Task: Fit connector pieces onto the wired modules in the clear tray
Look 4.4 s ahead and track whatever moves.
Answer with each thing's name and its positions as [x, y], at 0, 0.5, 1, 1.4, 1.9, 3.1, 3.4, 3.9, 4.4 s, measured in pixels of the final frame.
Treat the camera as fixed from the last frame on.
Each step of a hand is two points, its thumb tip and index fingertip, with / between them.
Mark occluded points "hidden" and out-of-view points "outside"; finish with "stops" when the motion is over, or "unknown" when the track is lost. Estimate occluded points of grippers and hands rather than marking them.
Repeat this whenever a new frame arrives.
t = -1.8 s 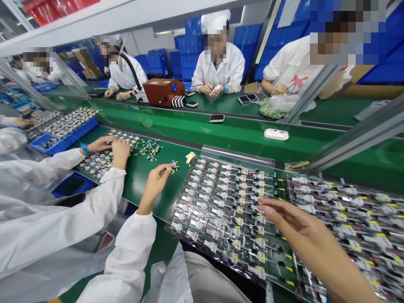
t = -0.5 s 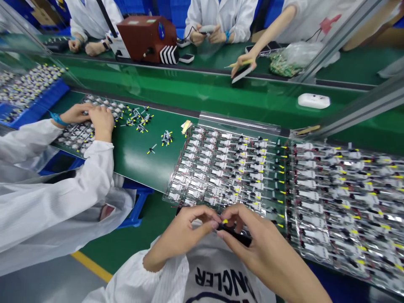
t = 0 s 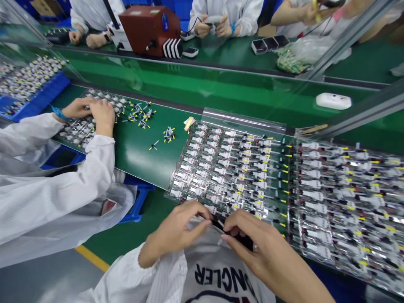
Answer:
small black connector with yellow tip: [227, 231] [235, 229] [208, 214] [209, 211] [207, 211] stops
left hand: [208, 221]/[208, 221] [191, 210]/[199, 204] [196, 210]/[195, 205] [194, 205]/[198, 201] stops
right hand: [226, 233]/[225, 238] [223, 223]/[218, 227] [206, 214]/[203, 212] [207, 210]/[204, 210] [204, 207]/[200, 207] [202, 205]/[199, 206] stops

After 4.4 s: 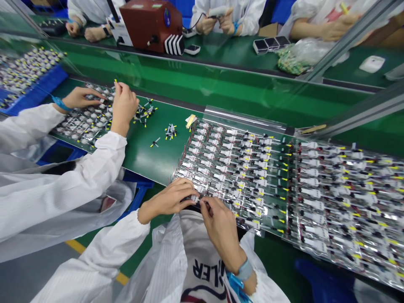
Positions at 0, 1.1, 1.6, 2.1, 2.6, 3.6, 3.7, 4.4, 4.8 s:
small black connector with yellow tip: [155, 143] [155, 143] [154, 142] [214, 202] [236, 201] [219, 204] [218, 203] [212, 196] [210, 195]
left hand: [196, 203]/[199, 197] [193, 202]/[195, 190] [155, 144]/[156, 143] [215, 190]/[204, 196] [186, 187]/[202, 192] [197, 193]/[199, 190] [197, 192]/[201, 188] stops
right hand: [203, 200]/[199, 203] [210, 204]/[208, 197] [232, 203]/[227, 197] [213, 202]/[211, 198] [229, 197]/[224, 194] [215, 200]/[210, 198] [214, 198]/[209, 197] [208, 192]/[204, 194] [207, 192]/[203, 193]

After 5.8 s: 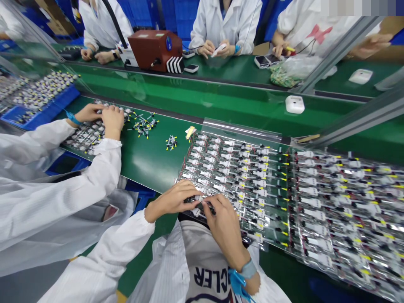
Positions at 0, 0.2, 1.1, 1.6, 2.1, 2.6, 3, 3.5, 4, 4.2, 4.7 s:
small black connector with yellow tip: hidden hidden hidden hidden [168, 146] [161, 151] [210, 191] [239, 197] [240, 200] [241, 200] [229, 201]
left hand: [199, 202]/[204, 197] [198, 201]/[204, 196] [200, 203]/[204, 198] [200, 206]/[205, 201] [169, 148]/[168, 142] [164, 153]/[162, 151] [209, 190]/[207, 189] [199, 205]/[202, 200] [199, 216]/[202, 211] [199, 216]/[202, 213] [194, 189]/[204, 193]
right hand: [206, 201]/[203, 203] [207, 201]/[204, 202] [205, 200]/[202, 202] [206, 202]/[204, 202] [218, 200]/[217, 199] [224, 198]/[221, 198] [213, 199]/[210, 187] [232, 196]/[229, 193] [234, 198]/[232, 196] [235, 198]/[232, 196] [222, 196]/[217, 195]

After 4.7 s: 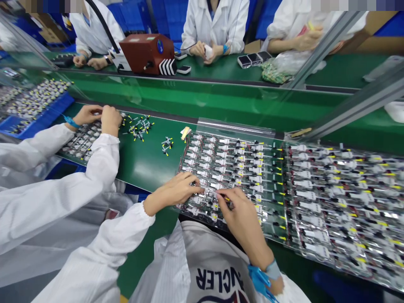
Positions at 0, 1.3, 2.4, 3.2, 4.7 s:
small black connector with yellow tip: [225, 199] [210, 191] [210, 191] [208, 191] hidden
left hand: [191, 189]/[202, 192] [198, 194]/[203, 189] [198, 194]/[204, 188] [198, 194]/[204, 191] [211, 186]/[209, 191]
right hand: [219, 195]/[214, 193] [207, 190]/[203, 192] [205, 189]/[202, 191] [204, 190]/[201, 191] [212, 192]/[209, 189]

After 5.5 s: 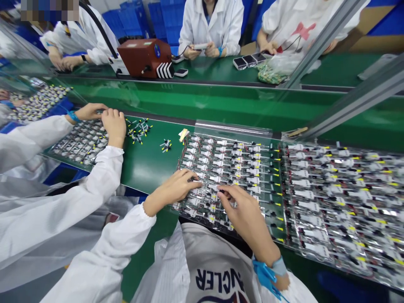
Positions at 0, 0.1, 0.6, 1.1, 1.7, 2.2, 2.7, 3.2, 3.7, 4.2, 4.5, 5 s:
small black connector with yellow tip: [225, 194] [224, 195] [211, 190] [214, 188] [210, 186] [210, 186] [209, 185] [210, 185] [209, 186] hidden hidden hidden
small black connector with yellow tip: hidden hidden hidden hidden hidden hidden hidden hidden hidden [164, 146] [166, 147] [188, 168]
left hand: [188, 185]/[201, 186] [190, 183]/[203, 184] [191, 184]/[199, 187] [198, 187]/[201, 185] [199, 187]/[203, 182] [200, 187]/[202, 182] [201, 187]/[201, 183] [200, 187]/[201, 183] [199, 187]/[201, 183] [164, 150]/[166, 145] [165, 151]/[168, 143] [189, 169]/[191, 166]
right hand: [220, 192]/[216, 190] [219, 192]/[215, 192] [208, 189]/[205, 189] [211, 187]/[206, 186] [207, 184]/[204, 184] [205, 185]/[204, 185] [205, 184]/[202, 187] [206, 185]/[203, 186] [205, 185]/[202, 186] [215, 185]/[214, 182] [217, 184]/[215, 183] [210, 183]/[208, 172]

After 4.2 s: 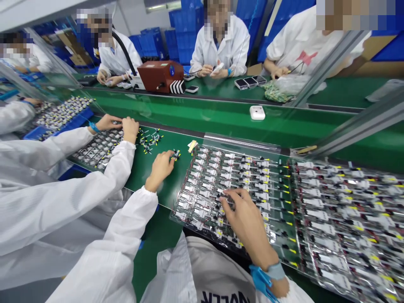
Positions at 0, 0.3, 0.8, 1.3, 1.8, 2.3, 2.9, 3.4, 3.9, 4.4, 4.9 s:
small black connector with yellow tip: [174, 156] [176, 156] [198, 178] [221, 193] [218, 195] [221, 199] [220, 191] [234, 190] [227, 189] [224, 188] [220, 187]
left hand: [174, 159]/[176, 154] [174, 160]/[177, 153] [198, 179]/[200, 177] [220, 197]/[220, 191] [217, 196]/[219, 198] [217, 202]/[220, 197] [217, 191]/[216, 193] [203, 182]/[210, 186] [202, 186]/[211, 187] [208, 188]/[213, 183] [208, 188]/[212, 184]
right hand: [224, 197]/[223, 195] [226, 197]/[224, 195] [220, 195]/[218, 184] [226, 196]/[221, 188] [220, 200]/[218, 196] [221, 198]/[218, 200] [220, 194]/[215, 186] [228, 190]/[225, 188] [224, 189]/[220, 189] [220, 187]/[217, 187] [217, 186]/[213, 187]

